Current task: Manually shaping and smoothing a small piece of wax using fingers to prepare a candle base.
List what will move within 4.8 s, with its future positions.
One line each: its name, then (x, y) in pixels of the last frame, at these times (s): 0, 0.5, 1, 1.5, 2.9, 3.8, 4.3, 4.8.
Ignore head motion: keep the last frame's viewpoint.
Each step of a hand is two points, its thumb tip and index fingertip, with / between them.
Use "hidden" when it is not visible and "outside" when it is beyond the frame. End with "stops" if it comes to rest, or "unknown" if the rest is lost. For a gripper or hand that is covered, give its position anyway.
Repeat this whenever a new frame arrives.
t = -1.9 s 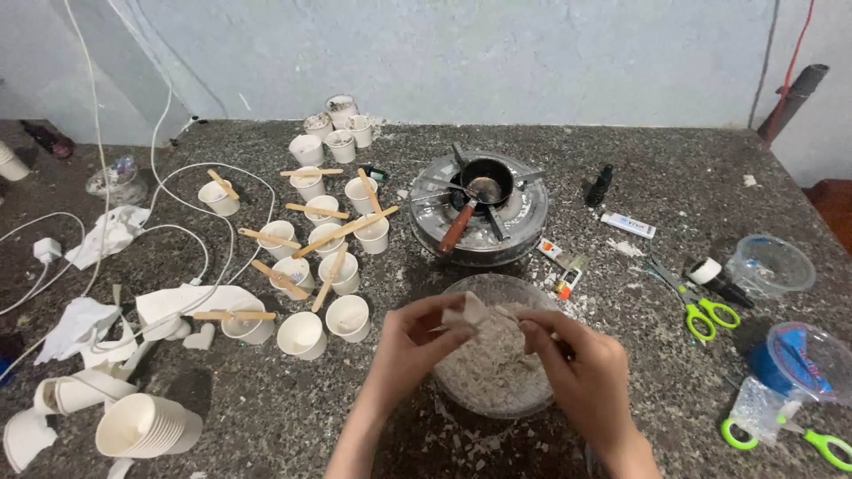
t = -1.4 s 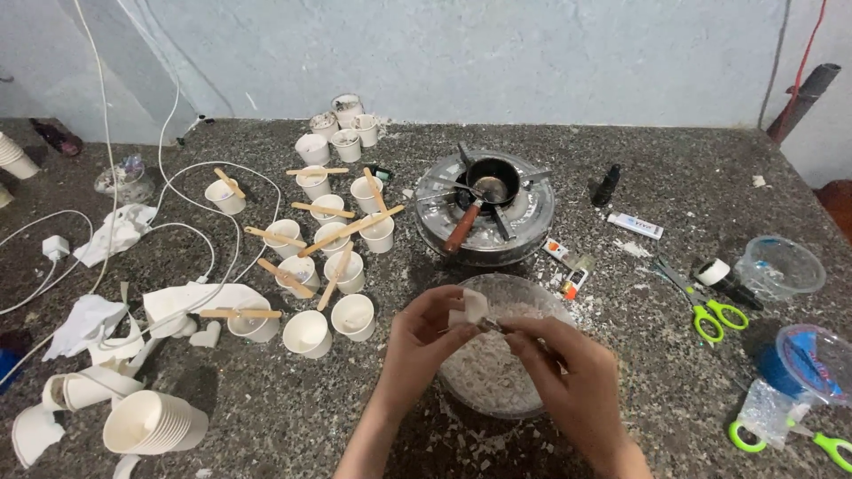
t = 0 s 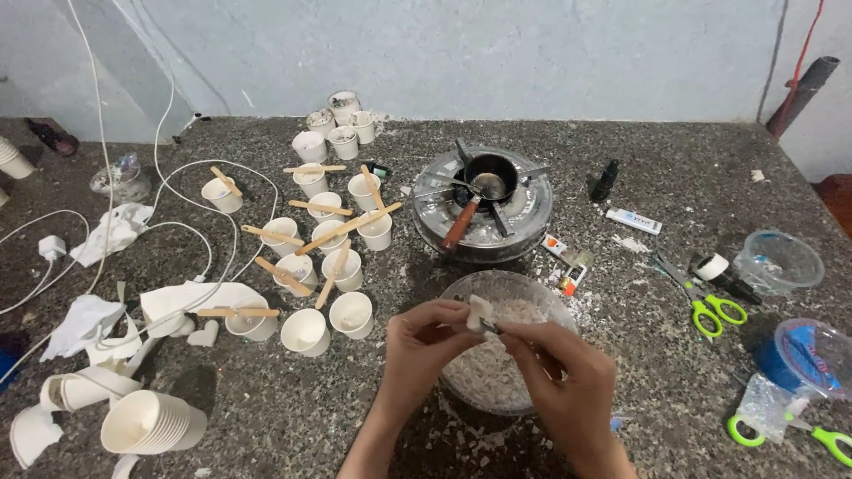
small white wax piece: (479, 313) (475, 312) (472, 311) (494, 330) (471, 310) (480, 317) (473, 312) (481, 317)
small metal blade: (491, 326) (488, 332) (486, 332) (522, 308) (486, 334) (491, 331) (483, 337) (492, 329)
right hand: (506, 340)/(501, 326) (503, 342)/(498, 330) (500, 345)/(496, 335) (535, 326)/(533, 313) (501, 345)/(497, 331) (505, 343)/(501, 332) (499, 348)/(495, 334) (505, 342)/(501, 326)

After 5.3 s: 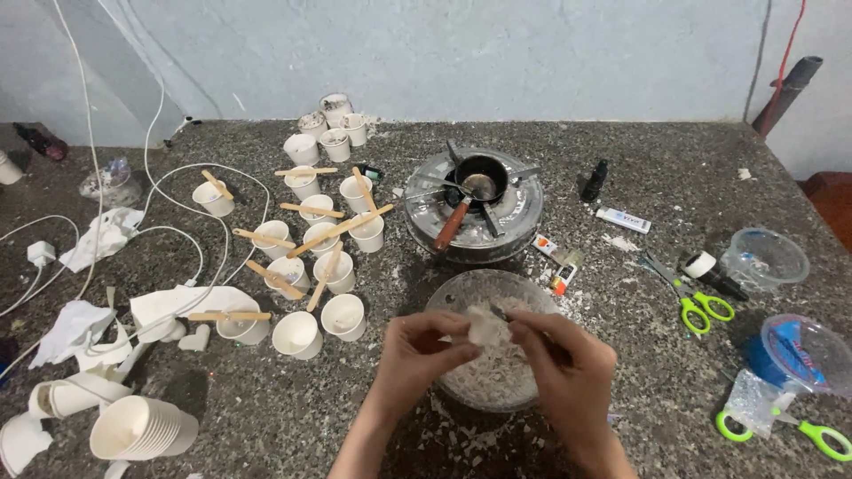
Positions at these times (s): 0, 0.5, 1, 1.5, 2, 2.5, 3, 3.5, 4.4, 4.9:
small white wax piece: (483, 326) (464, 309) (494, 332) (463, 309) (473, 318) (471, 321) (455, 315) (458, 306) (464, 304) (457, 300)
small metal blade: (502, 314) (476, 331) (511, 307) (477, 334) (485, 327) (480, 324) (487, 320) (473, 335) (515, 303) (508, 299)
left hand: (473, 352)/(469, 335) (462, 337)/(454, 322) (483, 357)/(478, 339) (463, 334)/(456, 322) (469, 344)/(463, 330) (465, 349)/(461, 334) (453, 334)/(453, 319) (458, 330)/(449, 316) (464, 332)/(461, 315) (461, 327)/(447, 294)
right hand: (513, 330)/(513, 315) (492, 342)/(485, 330) (527, 325)/(524, 311) (492, 345)/(485, 334) (498, 339)/(494, 325) (497, 338)/(495, 324) (509, 331)/(501, 321) (489, 348)/(482, 332) (528, 320)/(526, 307) (519, 314)/(519, 302)

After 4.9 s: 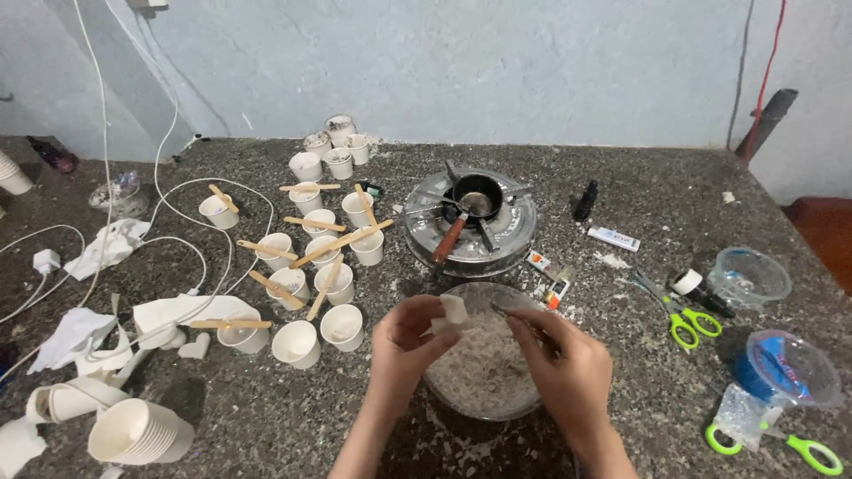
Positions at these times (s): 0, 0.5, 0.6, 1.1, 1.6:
small white wax piece: (453, 310) (460, 322) (465, 326) (463, 310) (471, 314)
small metal blade: (502, 310) (493, 322) (484, 326) (474, 337) (473, 336)
left hand: (456, 336)/(443, 304) (467, 345)/(462, 318) (471, 348)/(468, 312) (463, 336)/(457, 296) (468, 332)/(470, 304)
right hand: (512, 324)/(512, 313) (506, 334)/(500, 325) (498, 345)/(494, 328) (489, 351)/(483, 336) (488, 353)/(486, 335)

